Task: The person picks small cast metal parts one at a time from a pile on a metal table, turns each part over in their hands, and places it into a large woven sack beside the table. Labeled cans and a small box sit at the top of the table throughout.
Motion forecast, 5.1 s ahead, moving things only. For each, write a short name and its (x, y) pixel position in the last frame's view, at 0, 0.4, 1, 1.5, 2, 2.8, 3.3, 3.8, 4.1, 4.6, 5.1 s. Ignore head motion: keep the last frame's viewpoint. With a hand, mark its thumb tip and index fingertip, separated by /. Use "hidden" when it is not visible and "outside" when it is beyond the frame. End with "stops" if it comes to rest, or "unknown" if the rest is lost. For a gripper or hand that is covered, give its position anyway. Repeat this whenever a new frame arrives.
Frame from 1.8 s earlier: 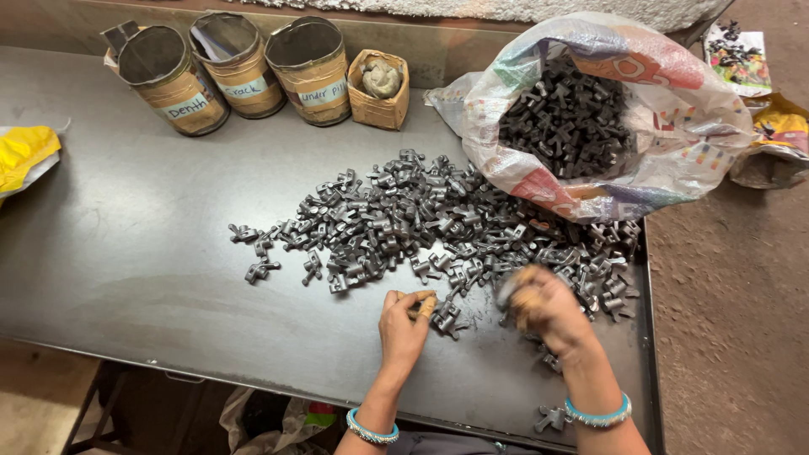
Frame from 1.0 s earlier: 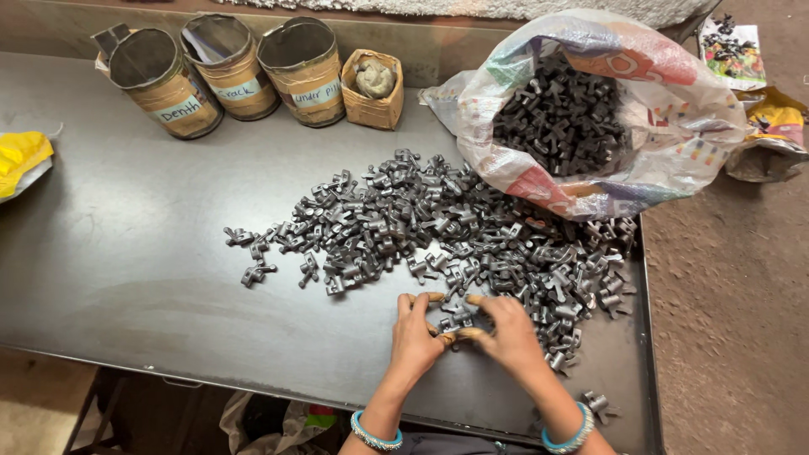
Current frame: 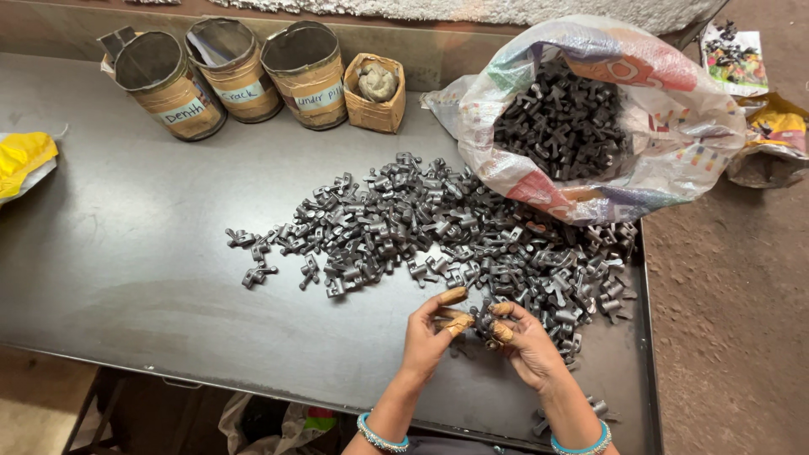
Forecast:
bunch of cast metal parts: (483, 324) (478, 321) (457, 335) (480, 326) (493, 335) (463, 338) (479, 327) (558, 143) hidden hidden hidden
bunch of cast metal parts: (425, 269) (425, 269) (428, 269) (438, 293) (441, 310) (438, 309) (440, 315) (443, 344) (445, 343) (474, 311) (464, 326)
left hand: (464, 324)/(464, 294) (471, 322)/(468, 301) (423, 305)/(436, 257) (420, 316)/(438, 269) (430, 333)/(440, 288) (434, 329)/(437, 290) (447, 332)/(446, 303) (452, 360)/(454, 338) (449, 356)/(446, 332) (457, 302)/(463, 296) (451, 304)/(452, 302)
right hand: (494, 325)/(493, 310) (494, 327)/(490, 312) (479, 360)/(449, 348) (488, 332)/(489, 314) (495, 323)/(488, 311) (468, 354)/(463, 318) (496, 319)/(485, 315) (490, 287)/(484, 250) (460, 314)/(454, 300) (504, 307)/(500, 295) (487, 310)/(491, 306)

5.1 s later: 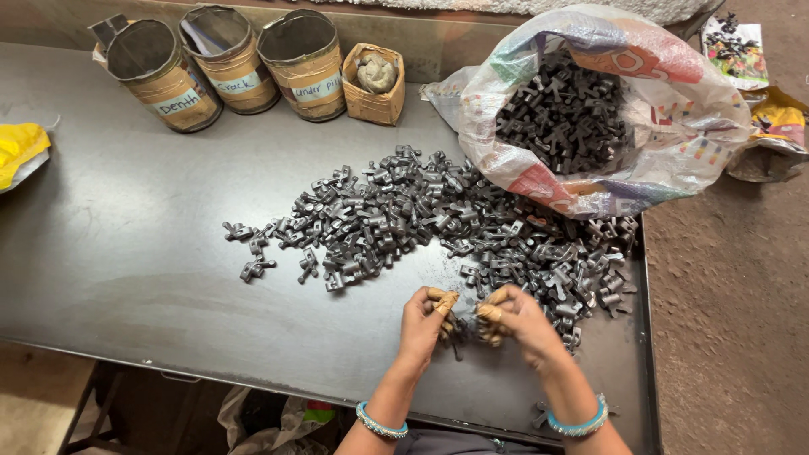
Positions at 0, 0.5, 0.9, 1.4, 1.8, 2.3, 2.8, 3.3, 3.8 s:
bunch of cast metal parts: (463, 320) (425, 303) (484, 312) (518, 272) hidden hidden hidden hidden hidden
bunch of cast metal parts: hidden hidden (474, 273) (474, 273) (468, 275) (478, 319) (492, 302) (536, 207) hidden
cluster of cast metal parts: (341, 274) (341, 274) (341, 274) (341, 274) (344, 266) (364, 282) (403, 299) (467, 315) (461, 342)
left hand: (450, 298)/(451, 296) (431, 293)/(429, 281) (467, 319)/(469, 296) (417, 292)/(397, 266) (368, 290)/(331, 233) (381, 309)/(346, 256) (415, 329)/(382, 271) (475, 335)/(441, 280) (464, 369)/(442, 306)
right hand: (486, 304)/(490, 300) (470, 352)/(459, 332) (497, 317)/(494, 309) (520, 286)/(516, 269) (466, 292)/(464, 260) (482, 326)/(482, 300) (504, 298)/(499, 296) (523, 270)/(524, 258) (492, 351)/(494, 336)

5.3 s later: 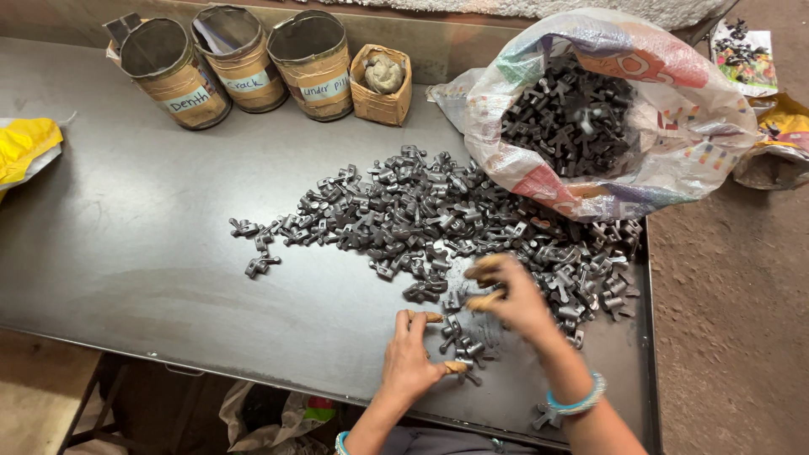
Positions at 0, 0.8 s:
bunch of cast metal parts: (455, 301) (508, 280)
right hand: (478, 303)/(483, 267) (521, 271)/(514, 260)

